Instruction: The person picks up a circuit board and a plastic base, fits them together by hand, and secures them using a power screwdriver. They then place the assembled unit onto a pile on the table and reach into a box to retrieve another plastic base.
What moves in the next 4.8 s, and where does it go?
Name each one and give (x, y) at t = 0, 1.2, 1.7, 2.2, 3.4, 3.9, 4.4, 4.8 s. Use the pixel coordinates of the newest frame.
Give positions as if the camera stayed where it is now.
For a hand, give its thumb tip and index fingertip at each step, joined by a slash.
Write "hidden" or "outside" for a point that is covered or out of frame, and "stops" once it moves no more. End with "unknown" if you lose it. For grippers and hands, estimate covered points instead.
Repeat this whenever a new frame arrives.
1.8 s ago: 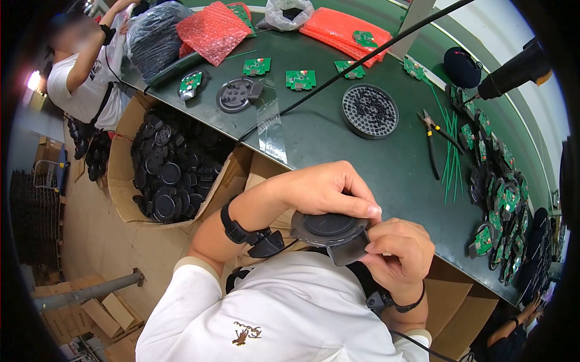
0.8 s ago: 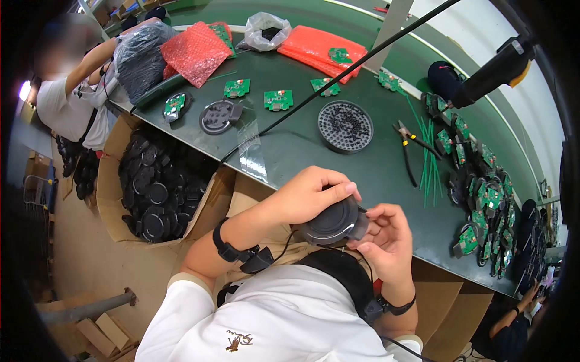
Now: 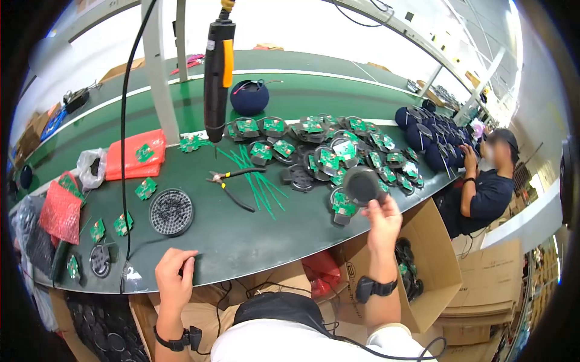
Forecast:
black round plastic base: (98, 263) (98, 263) (88, 267) (90, 279) (158, 259) (190, 265) (185, 263) (179, 265)
left hand: (190, 259)/(194, 253) (187, 252)/(175, 233) (107, 260)/(92, 247) (102, 287)/(82, 264) (156, 276)/(147, 263) (182, 285)/(179, 278) (194, 279)/(178, 248) (124, 241)/(113, 227)
right hand: (370, 200)/(373, 192) (420, 168)/(420, 162) (196, 241)/(187, 230) (192, 220)/(189, 216) (190, 218)/(188, 214) (196, 253)/(190, 245) (182, 236)/(182, 231) (167, 209)/(166, 204)

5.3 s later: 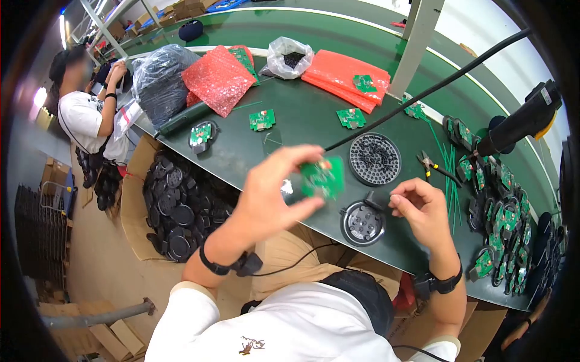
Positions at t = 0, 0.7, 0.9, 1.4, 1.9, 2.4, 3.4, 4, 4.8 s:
black round plastic base: (363, 222) (363, 222) (363, 222) (363, 221) (368, 221) (377, 227) stops
green circuit board: (323, 177) (371, 211) (370, 210) (401, 209) (391, 225) (404, 214) (380, 226) (377, 228) (375, 230)
left hand: (316, 200)/(319, 150) (356, 225)/(370, 191) (355, 224)/(367, 188) (345, 238)/(360, 198) (354, 237)/(366, 206) (354, 220)/(367, 201) (361, 256)/(376, 224) (359, 251)/(370, 232) (358, 248)/(369, 228)
right hand: (392, 197)/(392, 194) (383, 215)/(384, 199) (376, 228)/(383, 203) (402, 227)/(409, 209) (393, 241)/(401, 225) (408, 229)/(414, 215) (384, 243)/(390, 229) (386, 233)/(392, 220) (386, 230)/(389, 222)

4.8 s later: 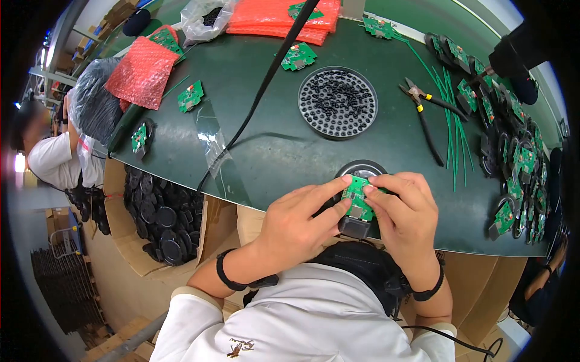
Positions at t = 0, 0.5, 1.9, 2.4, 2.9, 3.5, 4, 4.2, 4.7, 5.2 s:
black round plastic base: (361, 197) (361, 200) (369, 195) (375, 194) (377, 194) (379, 197) (379, 197) (379, 197) (369, 195) (364, 193)
green circuit board: (359, 197) (359, 200) (374, 176) (373, 176) (375, 176) hidden hidden hidden hidden (367, 180)
left hand: (337, 229)/(346, 201) (348, 247)/(355, 201) (370, 216)/(365, 180) (365, 204)/(361, 177) (362, 203)/(363, 177) (361, 205)/(365, 185) (359, 205)/(370, 184) (357, 202)/(368, 183) (362, 211)/(361, 184) (343, 211)/(357, 190)
right hand: (371, 199)/(373, 190) (371, 203)/(374, 197) (379, 209)/(379, 181) (379, 206)/(380, 177) (381, 205)/(381, 178) (381, 204)/(378, 179) (380, 199)/(378, 178) (381, 200)/(377, 179) (380, 199)/(375, 178) (385, 204)/(376, 183)

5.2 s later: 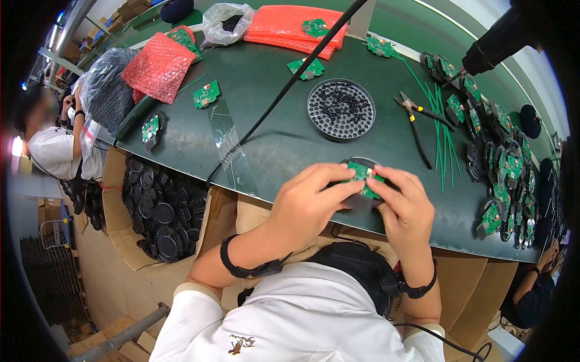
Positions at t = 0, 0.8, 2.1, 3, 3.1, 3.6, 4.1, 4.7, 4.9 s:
green circuit board: (364, 177) (363, 191) (366, 182) stops
black and orange power screwdriver: (498, 43) (498, 43) (498, 43) hidden hidden hidden hidden (501, 87) (487, 89)
left hand: (344, 202)/(357, 182) (349, 233)/(358, 193) (355, 221)/(354, 184) (345, 111)/(339, 107) (344, 109)/(337, 103) (357, 133)/(354, 127) (347, 161)/(352, 153) (353, 170)/(360, 156) (355, 170)/(362, 157)
right hand: (380, 198)/(373, 177) (373, 221)/(372, 195) (378, 208)/(378, 185) (491, 59)/(494, 34) (496, 42)/(490, 18) unknown

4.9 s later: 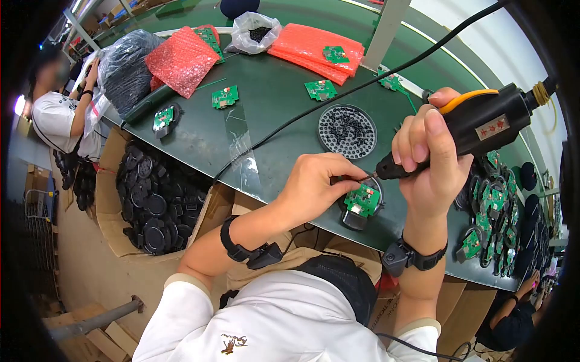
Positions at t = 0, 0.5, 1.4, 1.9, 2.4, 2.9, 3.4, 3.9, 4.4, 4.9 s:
black round plastic base: (362, 202) (363, 198) (362, 196) (362, 197) (362, 196) (362, 196) (363, 196) (363, 196) (363, 198) (371, 191)
green circuit board: (362, 200) (364, 198) (363, 197) (363, 197) (363, 197) (364, 197) (363, 197) (364, 197) (364, 198) (373, 187)
black and orange power screwdriver: (462, 130) (462, 146) (443, 141) (439, 140) (440, 145) (437, 144) (436, 140) (431, 138) (437, 130) (513, 83)
left hand: (355, 186)/(362, 176) (356, 237)/(363, 200) (356, 233)/(359, 202) (357, 232)/(358, 201) (356, 231)/(358, 202) (355, 232)/(360, 202) (356, 231)/(360, 202) (356, 232)/(360, 201) (352, 232)/(358, 202) (352, 208)/(364, 186)
right hand: (433, 109)/(427, 90) (419, 128)/(428, 109) (392, 130)/(404, 115) (391, 129)/(398, 110) (387, 136)/(397, 113) (385, 138)/(396, 117) (375, 142)/(391, 118) (379, 139)/(390, 124) (385, 129)/(394, 96) (445, 137)/(453, 123)

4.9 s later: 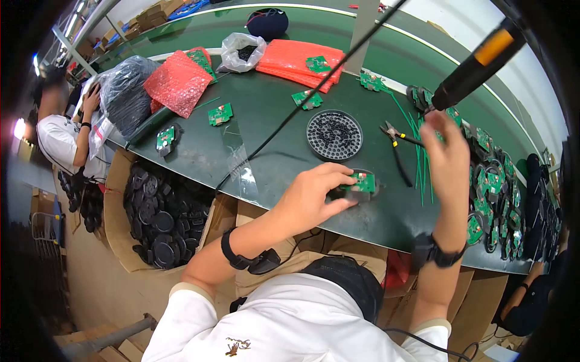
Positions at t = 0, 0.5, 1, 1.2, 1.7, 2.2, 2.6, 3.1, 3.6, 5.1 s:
black round plastic base: (360, 187) (368, 193) (371, 196) (372, 198) (517, 229) (517, 242) (520, 217) hidden hidden hidden
green circuit board: (362, 183) (368, 181) (374, 188) (375, 189) (519, 228) (518, 240) (521, 212) hidden hidden hidden
black round plastic base: (163, 222) (163, 222) (163, 222) (163, 222) (163, 222) (163, 222) (163, 222) (163, 222) (163, 222) (146, 206)
left hand: (344, 205)/(352, 183) (352, 200)/(360, 178) (355, 202)/(363, 178) (351, 207)/(366, 186) (330, 197)/(340, 189) (333, 198)/(341, 193) (336, 199)/(345, 195) (330, 199)/(337, 187) (283, 192)/(286, 184) (138, 205)/(134, 206)
right hand: (424, 126)/(431, 112) (376, 200)/(377, 181) (375, 208)/(387, 185) (379, 217)/(392, 191) (514, 246)/(515, 243) (523, 236)/(524, 236) (519, 218)/(524, 216) (425, 209)/(435, 213) (356, 177)/(363, 177) (357, 181)/(365, 181)

